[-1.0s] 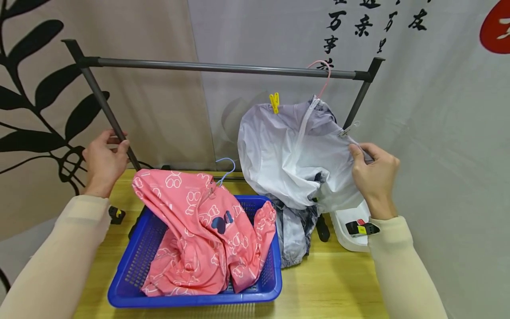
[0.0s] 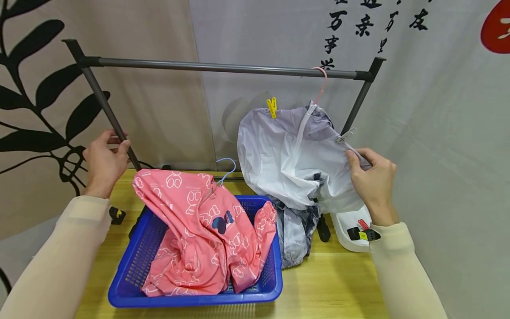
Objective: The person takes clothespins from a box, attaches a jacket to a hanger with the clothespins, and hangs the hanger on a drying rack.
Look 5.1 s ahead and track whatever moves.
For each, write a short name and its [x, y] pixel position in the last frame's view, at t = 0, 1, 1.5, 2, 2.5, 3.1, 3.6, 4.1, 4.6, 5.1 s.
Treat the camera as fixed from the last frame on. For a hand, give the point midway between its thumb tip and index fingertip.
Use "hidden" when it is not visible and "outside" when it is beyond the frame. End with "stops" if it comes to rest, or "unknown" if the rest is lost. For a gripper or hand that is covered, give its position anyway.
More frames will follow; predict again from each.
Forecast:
pink patterned jacket on blue hanger: [205, 232] [205, 232] [205, 232] [205, 232] [205, 232] [204, 231] [203, 231] [203, 229] [202, 226] [199, 219]
left hand: [120, 138] [121, 137] [121, 137] [117, 140] [126, 151] [173, 172] [173, 176] [169, 172] [161, 165] [147, 159]
right hand: [345, 152] [346, 154] [330, 164] [312, 177] [298, 191] [281, 204] [269, 209] [265, 208] [263, 208] [261, 208]

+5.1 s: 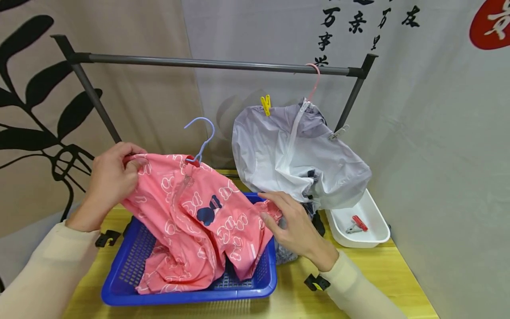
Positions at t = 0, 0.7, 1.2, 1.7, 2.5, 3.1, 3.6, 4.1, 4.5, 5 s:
pink patterned jacket on blue hanger: [194, 217] [187, 208] [194, 211] [199, 220] [198, 224] stops
left hand: [139, 157] [117, 151] [127, 157] [142, 174] [136, 189] [133, 195] [132, 199] [131, 199] stops
right hand: [255, 205] [254, 197] [255, 190] [259, 194] [258, 196] [267, 196] [297, 183] [346, 163] [367, 160] [367, 172]

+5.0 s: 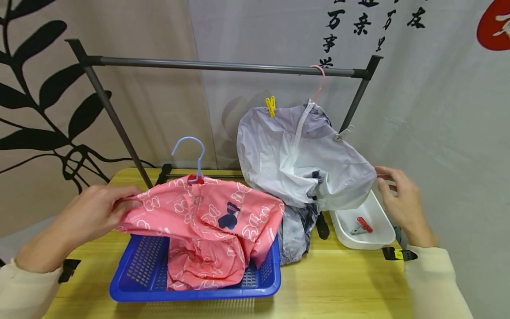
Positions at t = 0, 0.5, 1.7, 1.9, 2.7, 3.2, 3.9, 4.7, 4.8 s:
grey clothespin: [359, 230] [359, 230] [359, 230] [357, 232] [357, 231] [356, 227] [337, 221] [321, 211] [317, 209]
right hand: [372, 174] [357, 205] [353, 233] [353, 234] [353, 231] [352, 229] [331, 224] [314, 211] [311, 210]

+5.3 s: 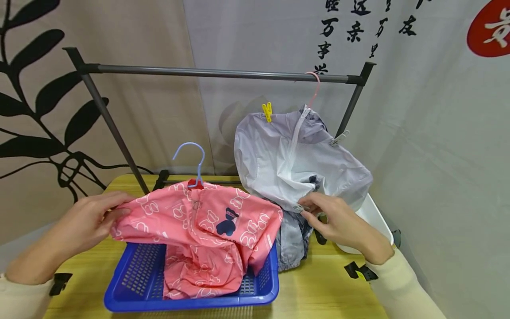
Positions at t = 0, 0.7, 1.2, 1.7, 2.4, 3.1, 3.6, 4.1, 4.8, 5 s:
grey clothespin: [302, 208] [280, 201] [265, 197] [244, 194] [207, 192] [170, 188] [157, 187] [150, 190] stops
right hand: [297, 210] [278, 204] [262, 196] [241, 194] [199, 194] [165, 188] [156, 184] [141, 189] [146, 195] [149, 194]

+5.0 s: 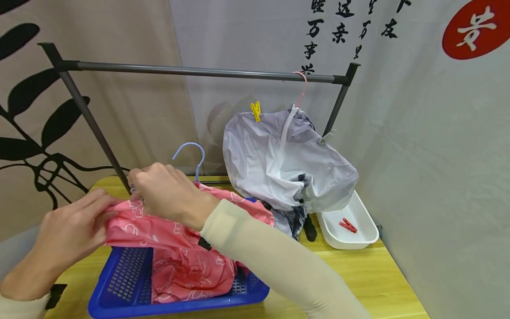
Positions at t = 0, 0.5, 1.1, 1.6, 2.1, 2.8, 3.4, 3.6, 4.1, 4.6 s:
right hand: [136, 196] [127, 186] [134, 189] [149, 196] [164, 202] [186, 203] [205, 202] [212, 202] [231, 202] [251, 194]

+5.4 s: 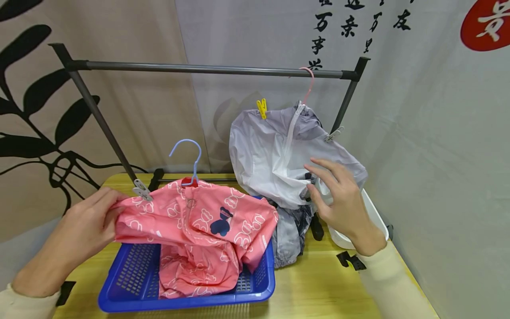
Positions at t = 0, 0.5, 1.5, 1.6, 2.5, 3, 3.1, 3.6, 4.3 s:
right hand: [302, 176] [324, 169] [354, 165] [355, 165] [357, 187] [351, 201] [351, 205] [347, 219] [348, 231]

